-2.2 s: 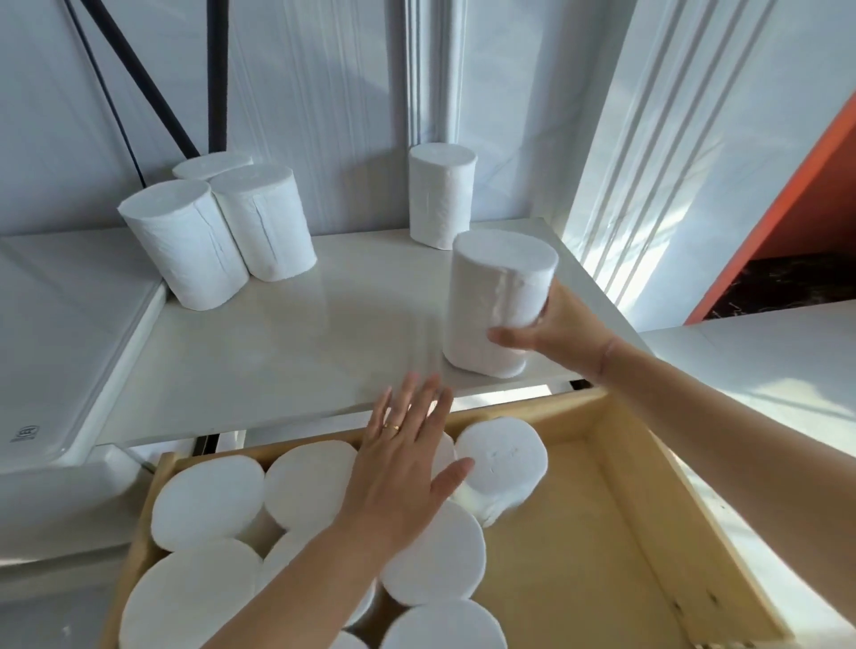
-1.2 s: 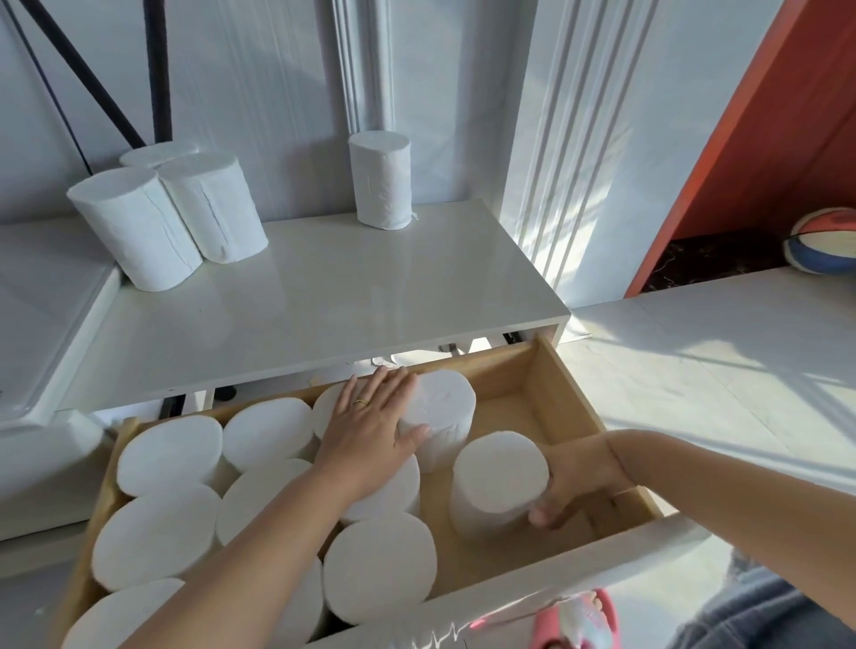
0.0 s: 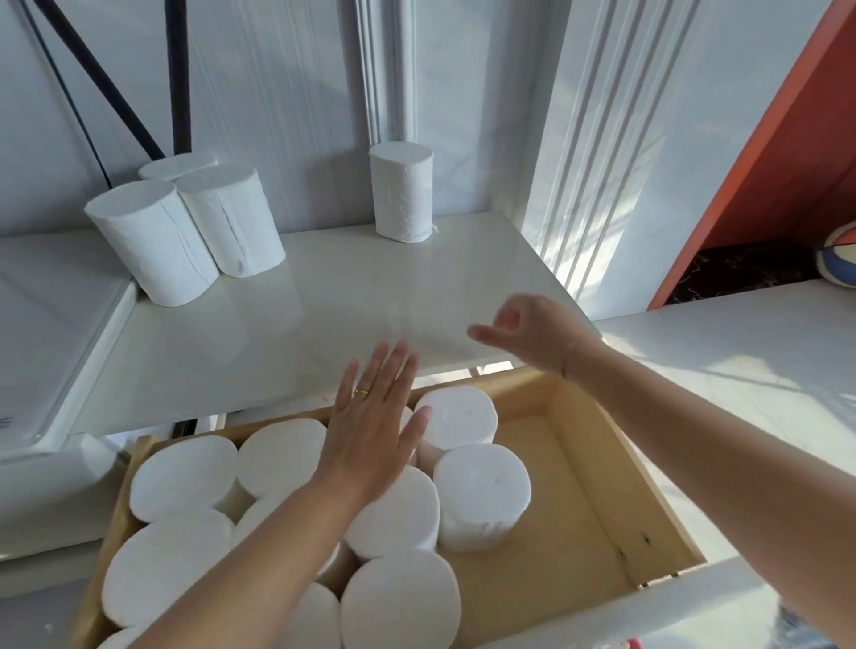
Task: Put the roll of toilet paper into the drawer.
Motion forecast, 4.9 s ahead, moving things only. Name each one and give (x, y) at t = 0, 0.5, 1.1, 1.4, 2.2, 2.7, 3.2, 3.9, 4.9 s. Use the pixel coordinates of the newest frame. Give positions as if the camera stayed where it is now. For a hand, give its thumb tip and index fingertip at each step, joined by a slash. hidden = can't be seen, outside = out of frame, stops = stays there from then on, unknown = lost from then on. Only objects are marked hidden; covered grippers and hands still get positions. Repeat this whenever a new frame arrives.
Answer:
white toilet paper roll: (403, 191) (403, 191) (398, 196) (432, 230) (541, 407) (533, 434) (582, 524) (503, 575) hidden
left hand: (425, 402)/(413, 347) (404, 340)/(391, 299) (405, 341)/(393, 299) (405, 344)/(392, 306) (482, 468)/(469, 401) (479, 469)/(466, 404) (475, 470)/(464, 405) (480, 469)/(464, 406) (266, 362)/(258, 332)
right hand: (467, 330)/(503, 337) (398, 217)/(447, 195) (387, 216)/(418, 198) (422, 260)/(450, 224) (524, 445)/(550, 374) (510, 396)/(510, 360) (556, 462)/(560, 457) (505, 537)/(533, 572) (218, 227)/(281, 180)

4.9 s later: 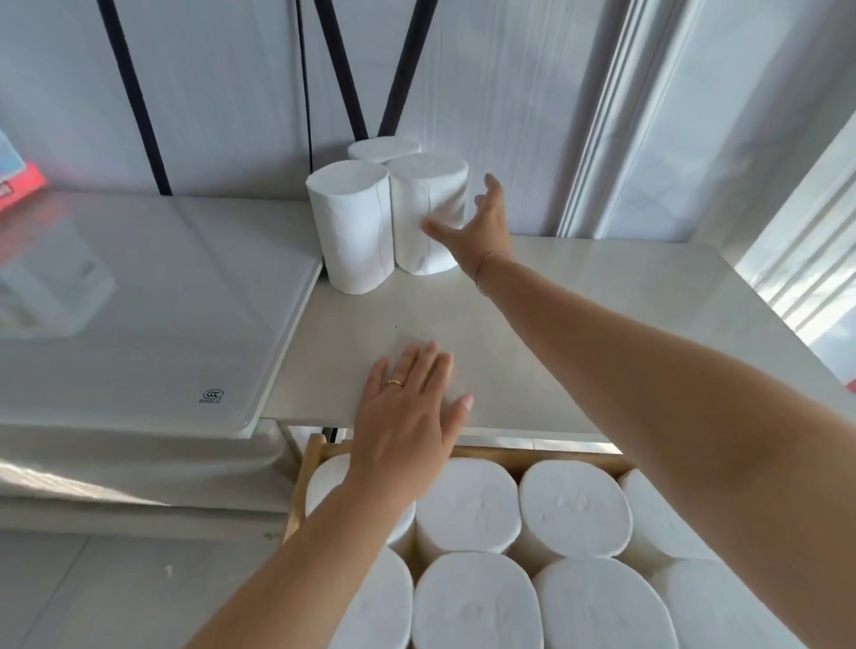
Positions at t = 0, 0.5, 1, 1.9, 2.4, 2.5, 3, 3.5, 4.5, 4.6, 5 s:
white toilet paper roll: (428, 211) (426, 213) (593, 323) outside (801, 535) (802, 538) (804, 523) stops
white toilet paper roll: (353, 226) (353, 226) (353, 226) (353, 226) (353, 226) (353, 226) (353, 226) (353, 226) (524, 340) (605, 385) outside
left hand: (468, 388)/(445, 344) (454, 387)/(438, 355) (453, 387)/(441, 354) outside/(781, 454) (769, 516)/(765, 459) (769, 528)/(760, 463) (528, 422)/(508, 362) (395, 372)/(371, 340) (437, 408)/(405, 366) (512, 450)/(472, 386) outside
right hand: (421, 220)/(488, 177) (392, 212)/(456, 172) (556, 338)/(625, 286) outside/(851, 468) (784, 522)/(774, 507) (790, 528)/(797, 514) (552, 368)/(600, 309) (343, 260)/(409, 205) (487, 380)/(539, 295) (559, 432)/(618, 332) outside

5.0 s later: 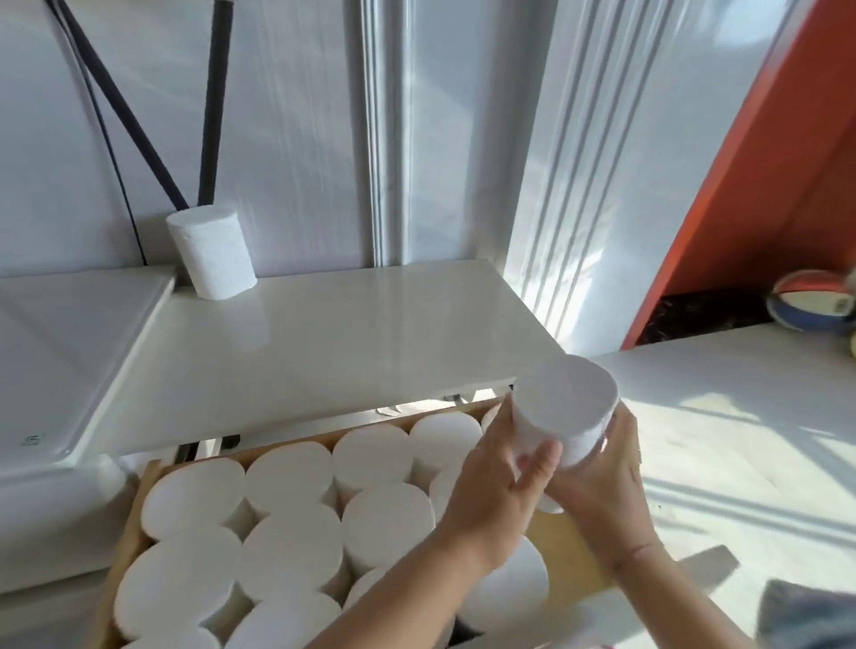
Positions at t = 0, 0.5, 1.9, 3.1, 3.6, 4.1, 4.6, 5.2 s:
white toilet paper roll: (562, 415) (589, 459) hidden hidden hidden hidden hidden (557, 478)
white toilet paper roll: (213, 252) (213, 252) (213, 252) (220, 253) (318, 321) (558, 431) (618, 493) (622, 518)
left hand: (558, 435)/(535, 387) (573, 419)/(576, 408) (310, 384)/(293, 347) (254, 363)/(236, 332) (277, 364)/(264, 342) (553, 375)/(537, 365) (614, 438)/(597, 420) (621, 527)/(621, 469)
right hand: (510, 457)/(582, 389) (595, 417)/(585, 415) (307, 335)/(355, 292) (194, 265)/(245, 242) (287, 352)/(338, 297) (574, 402)/(564, 385) (634, 428)/(601, 431) (620, 487)/(611, 467)

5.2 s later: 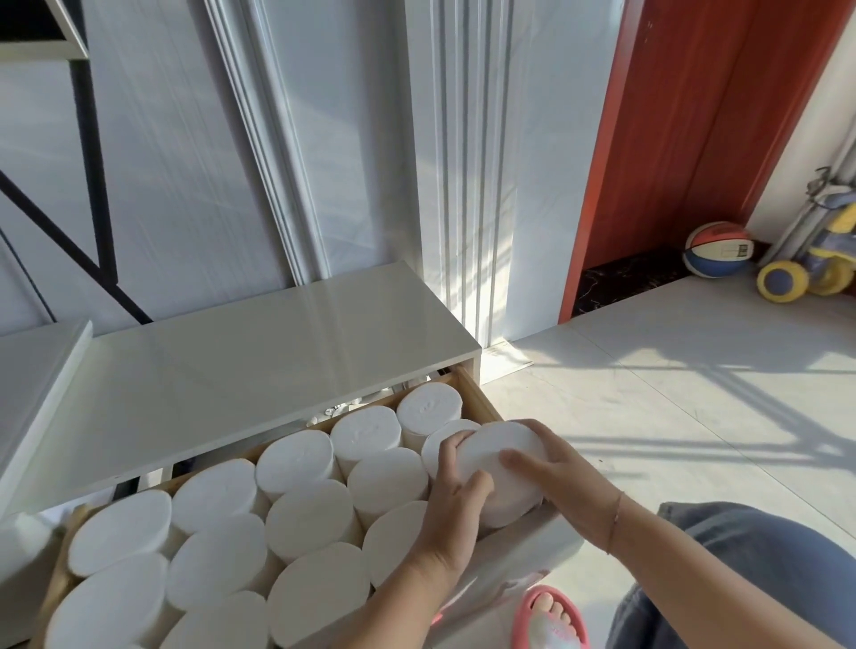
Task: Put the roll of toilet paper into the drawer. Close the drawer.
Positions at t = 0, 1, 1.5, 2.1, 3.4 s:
white toilet paper roll: (502, 471) (505, 495) (510, 485) (510, 485) hidden
wooden drawer with white front: (308, 533) (308, 533) (308, 533) (331, 526) (324, 456)
left hand: (490, 478)/(491, 429) (482, 488)/(454, 432) (410, 529)/(389, 480) (299, 648)/(265, 589) (259, 459)/(245, 406)
right hand: (497, 445)/(493, 430) (494, 487)/(523, 458) (408, 546)/(414, 492) (318, 642)/(348, 560) (290, 441)/(306, 381)

